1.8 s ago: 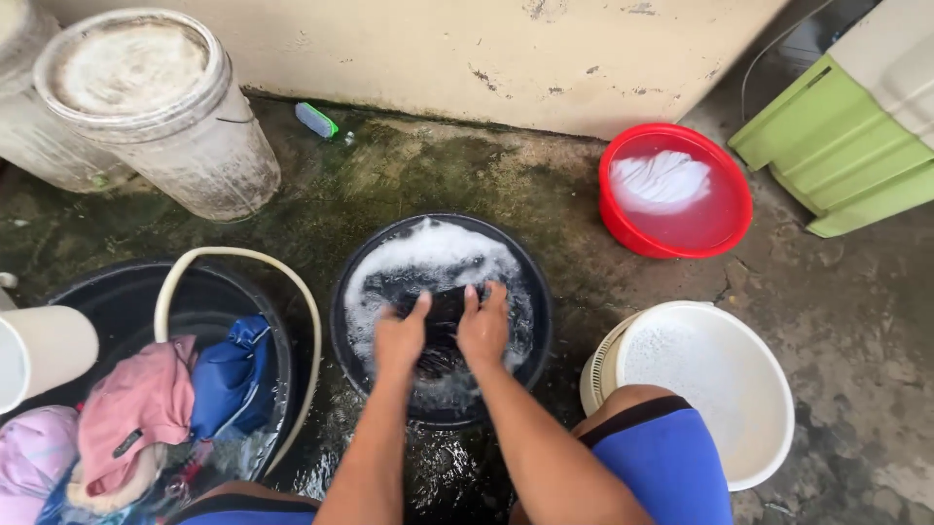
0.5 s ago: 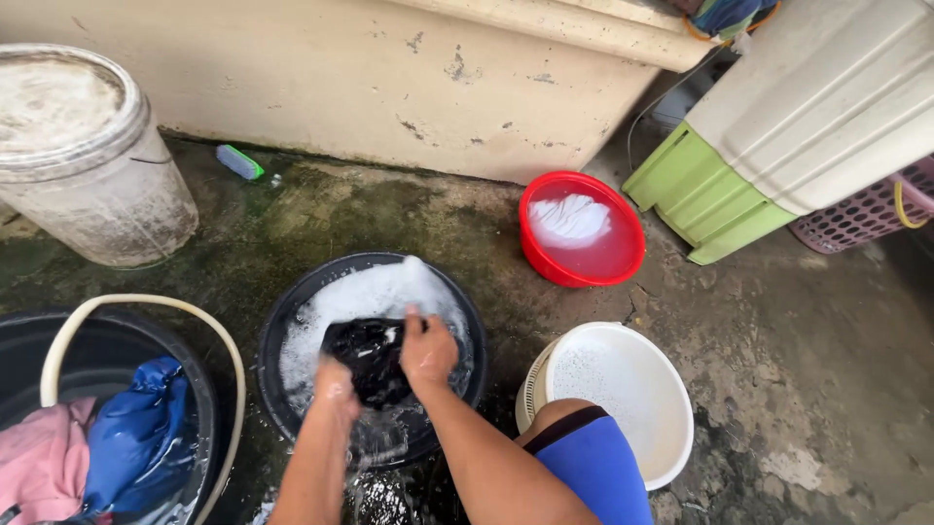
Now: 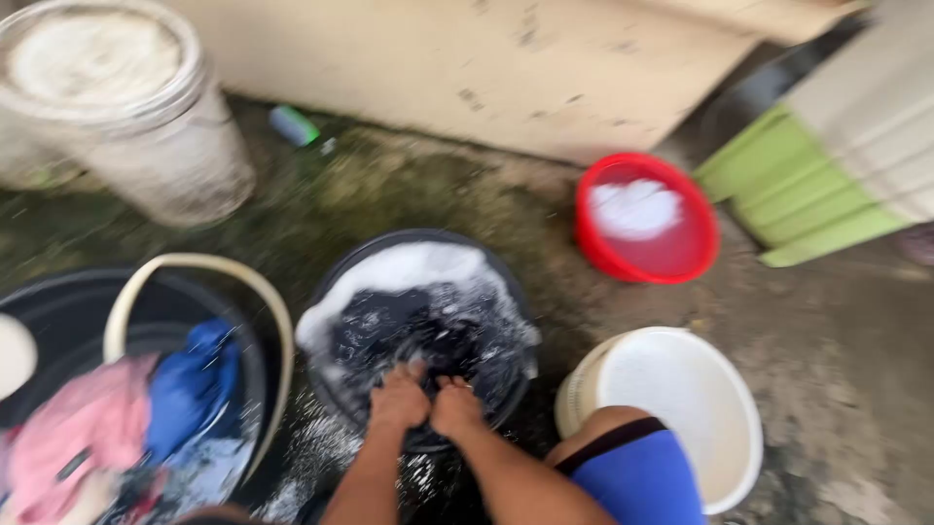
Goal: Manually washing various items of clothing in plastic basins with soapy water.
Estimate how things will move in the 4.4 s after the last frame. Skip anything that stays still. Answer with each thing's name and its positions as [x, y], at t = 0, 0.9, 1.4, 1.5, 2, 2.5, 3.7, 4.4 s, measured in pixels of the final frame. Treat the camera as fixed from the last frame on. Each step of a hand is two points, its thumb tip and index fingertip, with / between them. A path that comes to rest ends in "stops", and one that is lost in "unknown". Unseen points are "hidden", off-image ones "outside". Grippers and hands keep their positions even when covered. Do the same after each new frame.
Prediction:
black garment: [426, 365] [385, 365] [394, 412] [394, 413] [375, 384] [373, 381] [384, 350] [398, 399]
left hand: [416, 389]/[415, 358] [370, 293]/[370, 301] [374, 441]/[362, 406] [380, 439]/[364, 417] [352, 321]/[356, 335] [372, 357]/[388, 360] [309, 348]/[314, 329] [362, 397]/[344, 405]
right hand: [433, 397]/[438, 385] [403, 330]/[402, 289] [420, 421]/[409, 402] [417, 413]/[406, 402] [413, 342]/[415, 351] [366, 363]/[376, 376] [443, 346]/[449, 304] [433, 412]/[440, 400]

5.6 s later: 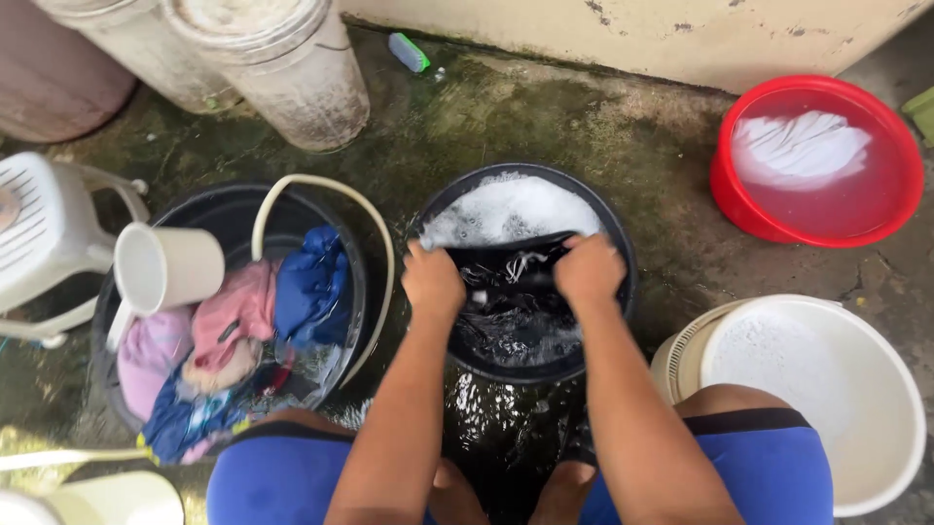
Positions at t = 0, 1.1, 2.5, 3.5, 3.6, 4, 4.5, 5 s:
black garment: [511, 284] [547, 239] [535, 267] [507, 300] [510, 320] [518, 277] [488, 291] [474, 274]
left hand: [445, 273]/[439, 260] [454, 205]/[465, 148] [482, 241]/[480, 208] [494, 332]/[480, 300] [492, 340]/[479, 314] [523, 273]/[514, 269] [475, 245]/[476, 256] [466, 254]/[470, 262]
right hand: [572, 256]/[567, 248] [667, 179]/[627, 146] [605, 248]/[572, 218] [531, 338]/[534, 298] [541, 354]/[539, 326] [522, 255]/[522, 235] [507, 273]/[495, 269] [510, 266]/[511, 276]

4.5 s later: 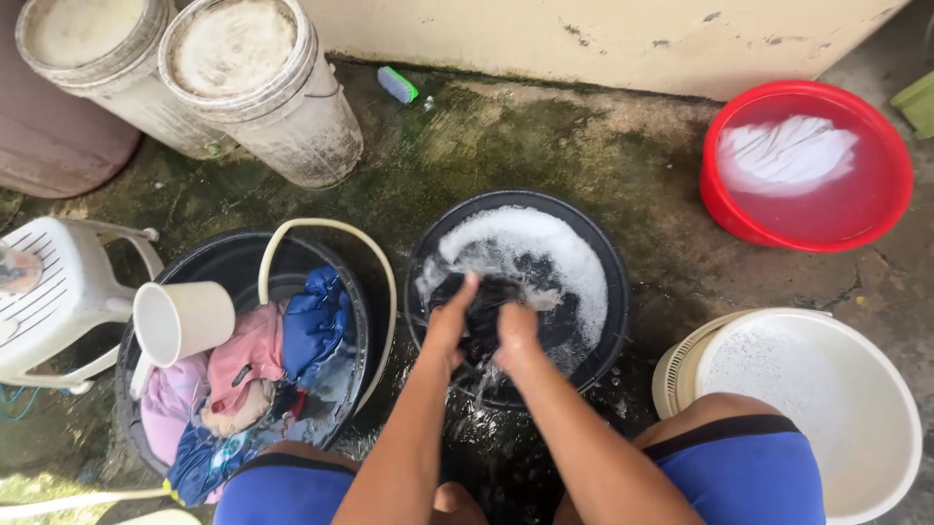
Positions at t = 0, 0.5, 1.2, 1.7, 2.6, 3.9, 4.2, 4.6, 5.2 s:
black garment: [482, 314] [469, 295] [512, 307] [488, 309] [502, 304] [518, 290] [492, 290] [521, 267] [527, 296]
left hand: [463, 270]/[467, 280] [459, 278]/[464, 285] [484, 305]/[481, 298] [470, 296]/[489, 295] [473, 289]/[467, 298] [479, 288]/[497, 276] [443, 276]/[485, 283] [508, 255]/[504, 243] [527, 297]/[520, 291]
right hand: [501, 293]/[489, 290] [501, 288]/[504, 297] [554, 304]/[530, 302] [481, 284]/[504, 279] [526, 337]/[539, 316] [564, 257]/[519, 246] [519, 246]/[514, 238] [541, 232]/[528, 235] [526, 258]/[518, 269]

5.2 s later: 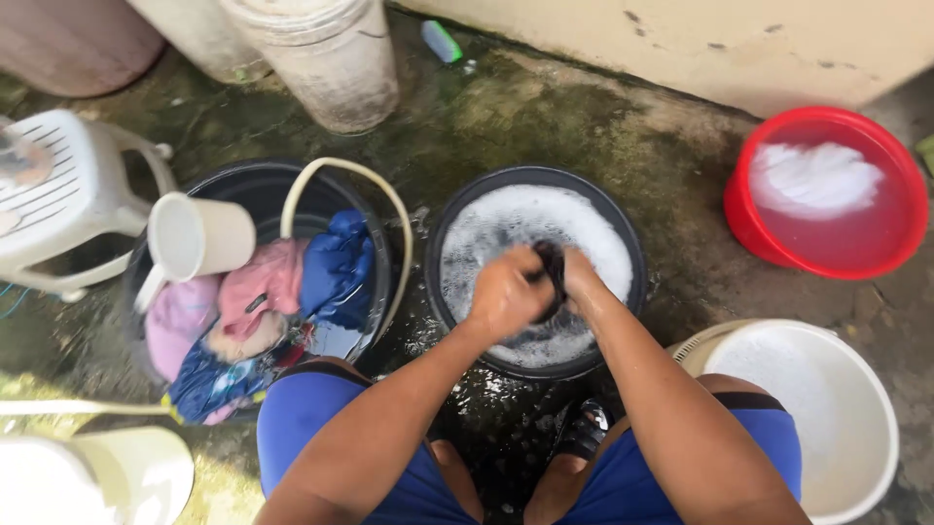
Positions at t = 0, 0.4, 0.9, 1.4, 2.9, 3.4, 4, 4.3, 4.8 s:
black garment: [547, 277] [341, 313] [148, 421] [130, 362] [116, 261] stops
dusty pink garment: [263, 284] [263, 284] [263, 284] [263, 284] [263, 284] [263, 284] [261, 298] [261, 283] [290, 297]
lilac garment: [178, 321] [178, 321] [178, 321] [178, 321] [223, 333] [232, 325] [153, 367] stops
left hand: [546, 279]/[539, 272] [358, 237]/[357, 241] [271, 270]/[228, 274] [329, 339]/[291, 310] [318, 353]/[310, 345] [316, 322]/[302, 319] [256, 276]/[259, 288] [262, 263]/[282, 265] [306, 307]/[299, 305]
right hand: [544, 244]/[534, 254] [447, 200]/[457, 216] [324, 224]/[368, 207] [345, 328]/[327, 286] [357, 330]/[362, 324] [342, 306]/[336, 287] [272, 279]/[269, 282] [290, 251]/[318, 267] [341, 298]/[348, 292]

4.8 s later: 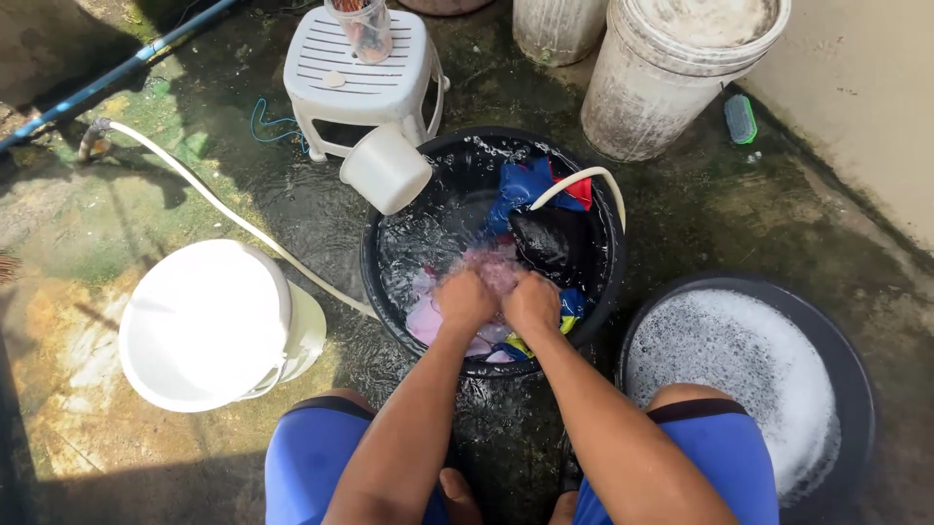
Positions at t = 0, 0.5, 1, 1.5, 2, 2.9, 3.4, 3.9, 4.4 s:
dusty pink garment: [493, 277] [475, 260] [493, 268] [488, 260] [495, 255] [480, 231] [481, 274] [509, 204] [496, 251]
left hand: [483, 286]/[475, 278] [441, 221]/[446, 221] [473, 277]/[455, 262] [449, 228]/[467, 227] [463, 235]/[468, 240] [436, 202]/[427, 189] [469, 309]/[458, 289] [435, 136]/[435, 119] [432, 234]/[422, 228]
right hand: [514, 296]/[519, 292] [471, 235]/[474, 240] [520, 278]/[534, 270] [519, 252]/[507, 252] [514, 244]/[539, 236] [543, 237]/[530, 228] [518, 304]/[519, 283] [594, 160]/[575, 126] [575, 224]/[563, 205]

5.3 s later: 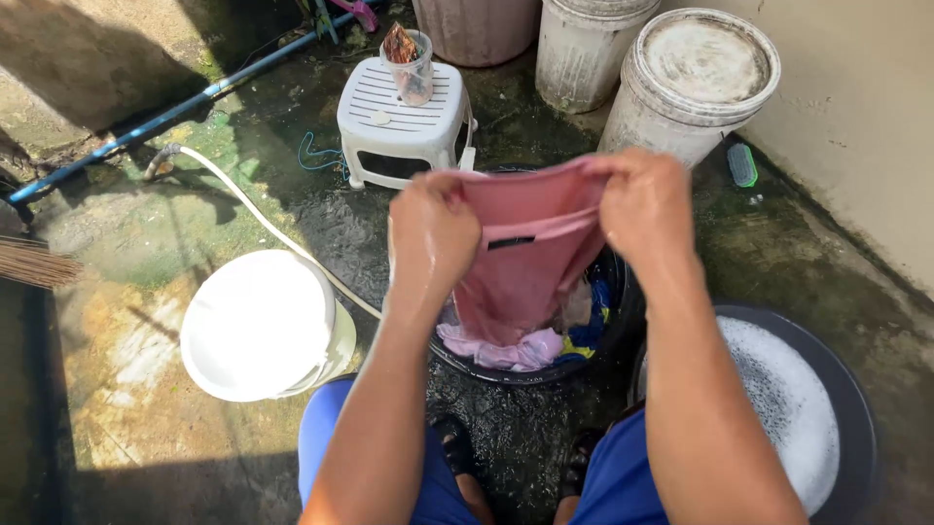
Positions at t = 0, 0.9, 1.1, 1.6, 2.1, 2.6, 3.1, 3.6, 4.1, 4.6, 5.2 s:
dusty pink garment: [525, 248] [491, 308] [496, 308] [549, 225] [489, 280] [538, 298] [541, 282] [362, 297] [271, 342] [256, 347] [256, 347]
beige cloth: [578, 303] [578, 303] [578, 303] [578, 303] [578, 303] [578, 303] [578, 303] [578, 303] [578, 303] [509, 303] [532, 299]
left hand: [454, 203]/[465, 192] [487, 342]/[463, 310] [484, 337]/[470, 331] [544, 221]/[540, 217] [476, 263]/[499, 257] [487, 267]/[532, 285] [544, 260]/[528, 271] [330, 273]/[332, 275] [257, 324]/[242, 332] [503, 282]/[509, 286] [514, 296]/[527, 309]
right hand: [619, 192]/[585, 182] [527, 344]/[527, 316] [536, 343]/[535, 338] [530, 297]/[541, 235] [516, 291]/[507, 253] [569, 259]/[558, 252] [533, 255]/[516, 267] [396, 241]/[380, 254] [305, 280]/[313, 286] [512, 270]/[512, 279] [530, 296]/[528, 294]

